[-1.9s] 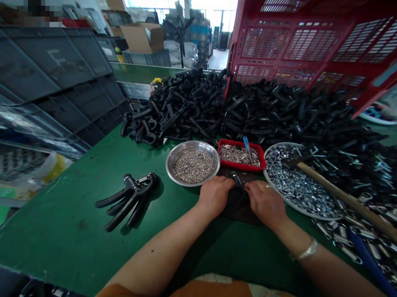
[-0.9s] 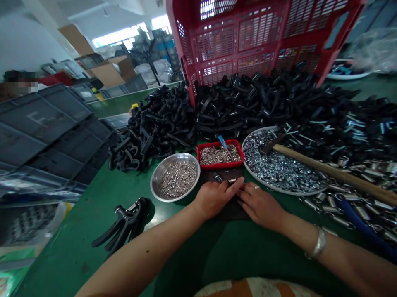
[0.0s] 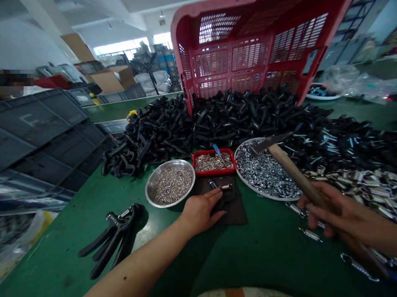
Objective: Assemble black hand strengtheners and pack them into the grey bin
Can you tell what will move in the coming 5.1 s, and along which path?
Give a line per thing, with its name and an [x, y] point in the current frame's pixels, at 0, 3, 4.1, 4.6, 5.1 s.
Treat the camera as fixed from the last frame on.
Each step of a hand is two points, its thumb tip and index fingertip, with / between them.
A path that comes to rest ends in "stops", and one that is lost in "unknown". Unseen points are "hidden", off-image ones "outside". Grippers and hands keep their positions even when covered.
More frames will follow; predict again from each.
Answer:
wooden-handled hammer: [304, 185] [299, 169] [306, 188] stops
black hand strengthener: [220, 195] [112, 230] [129, 214] stops
black slotted strengthener handle: hidden hidden [248, 201] [259, 175] [263, 169]
left hand: [223, 213]/[223, 193] [134, 220]/[123, 214] [254, 205]/[251, 206] [265, 181]/[258, 180] [265, 175]/[259, 170]
right hand: [312, 199]/[304, 184] [304, 172]/[295, 167] [345, 161]/[334, 159] unknown

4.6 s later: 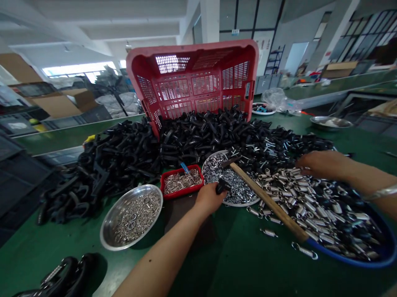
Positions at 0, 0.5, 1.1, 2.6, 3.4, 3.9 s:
black slotted strengthener handle: [221, 186] [225, 179] [225, 179] [201, 220] [195, 227] [192, 232]
steel coil spring: hidden hidden [249, 187] [201, 199] [197, 197] [195, 204]
left hand: [225, 191]/[221, 191] [227, 185]/[222, 181] [226, 183]/[223, 179] [202, 204]/[202, 203] [198, 210]/[199, 208] [197, 217]/[199, 224]

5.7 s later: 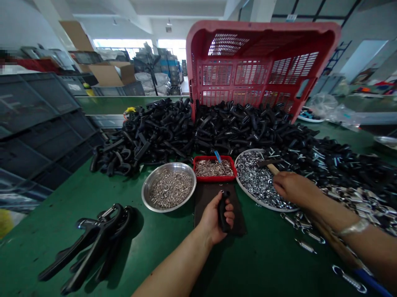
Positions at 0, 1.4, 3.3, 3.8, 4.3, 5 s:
black slotted strengthener handle: [222, 212] [220, 207] [216, 197] [217, 198] [219, 199] [219, 201]
steel coil spring: [221, 188] [219, 188] [213, 182] [214, 183] [220, 184] [225, 188]
left hand: [221, 192]/[227, 201] [219, 190]/[226, 197] [222, 188]/[220, 194] [222, 188]/[220, 195] [232, 205]/[219, 197] [227, 207]/[217, 186]

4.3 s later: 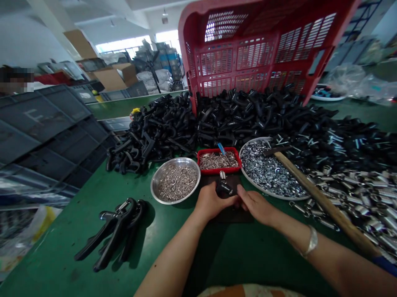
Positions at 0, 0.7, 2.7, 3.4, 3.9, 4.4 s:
wooden-handled hammer: [311, 189] [311, 189] [307, 181] [267, 197] [267, 196] hidden
steel coil spring: [223, 176] [229, 180] stops
left hand: [236, 196]/[223, 189] [232, 198]/[222, 178] [227, 180]/[225, 181] [229, 199]/[221, 183] [229, 199]/[218, 183] [232, 198]/[214, 184]
right hand: [237, 189]/[238, 208] [239, 192]/[237, 192] [310, 193]/[309, 186] [289, 218]/[274, 194] [285, 215]/[269, 194] unknown

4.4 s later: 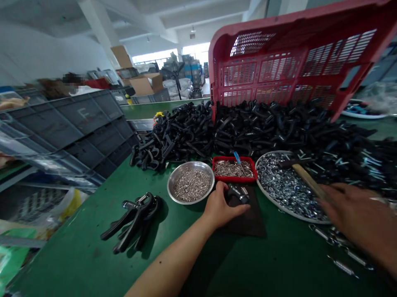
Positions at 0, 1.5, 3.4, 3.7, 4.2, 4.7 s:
black slotted strengthener handle: [236, 197] [234, 211] hidden [253, 201] [250, 209] [249, 213]
steel coil spring: [244, 191] [244, 194] hidden [260, 187] [254, 195] [251, 200]
black curved strengthener handle: hidden hidden [238, 175] [236, 183] [236, 193] [237, 199]
left hand: [247, 208]/[229, 192] [245, 227]/[235, 204] [234, 172]/[243, 182] [235, 178]/[240, 187] [241, 188]/[240, 193] [241, 192]/[241, 203]

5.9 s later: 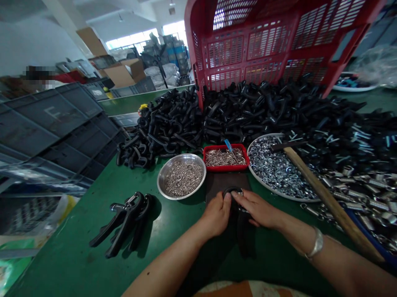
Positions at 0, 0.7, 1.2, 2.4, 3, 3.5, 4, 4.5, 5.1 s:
black slotted strengthener handle: [241, 218] [236, 204] [234, 199] [232, 202] stops
black curved strengthener handle: [228, 196] [227, 188] [232, 182] [226, 186] [226, 186] [226, 186] [226, 186] [236, 185] [232, 189]
left hand: [231, 194]/[232, 200] [253, 216]/[227, 176] [244, 216]/[233, 175] [216, 161]/[220, 155] [228, 184]/[227, 184] [229, 185]/[227, 184] [230, 185]/[229, 185] [236, 196]/[230, 190] [243, 219]/[232, 178]
right hand: [232, 194]/[233, 203] [238, 179]/[231, 190] [226, 157]/[224, 158] [224, 157]/[225, 156] [246, 182]/[246, 185] [247, 184]/[248, 186] [250, 184]/[245, 185] [250, 190]/[243, 184] [312, 193]/[314, 183]

